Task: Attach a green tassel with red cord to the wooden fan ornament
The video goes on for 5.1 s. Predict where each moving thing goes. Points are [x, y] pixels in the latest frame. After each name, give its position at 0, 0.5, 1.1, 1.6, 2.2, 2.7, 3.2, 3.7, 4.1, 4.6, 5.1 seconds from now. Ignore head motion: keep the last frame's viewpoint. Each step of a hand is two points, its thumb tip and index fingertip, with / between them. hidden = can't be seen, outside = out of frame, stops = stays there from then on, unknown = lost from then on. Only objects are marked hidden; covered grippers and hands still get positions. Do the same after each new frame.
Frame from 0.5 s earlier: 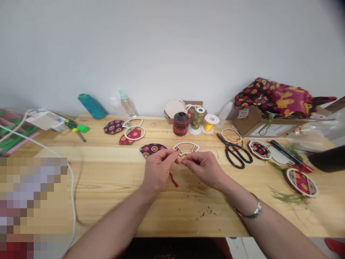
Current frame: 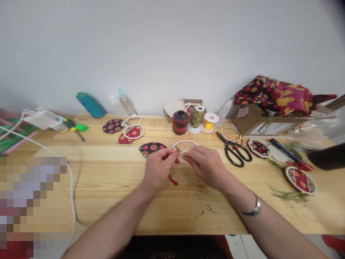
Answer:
red cord with green tassel: [176, 159] [182, 165] [182, 163] [188, 166] [183, 161] [182, 161] [182, 160] [179, 158] [175, 159] stops
left hand: [178, 151]/[180, 156] [188, 164]/[190, 170] [188, 160]/[189, 164] [192, 169]/[193, 173] [187, 158]/[185, 165] [188, 159]/[189, 162] [186, 157]/[188, 158] [182, 154]/[184, 156] [177, 151]/[180, 156] stops

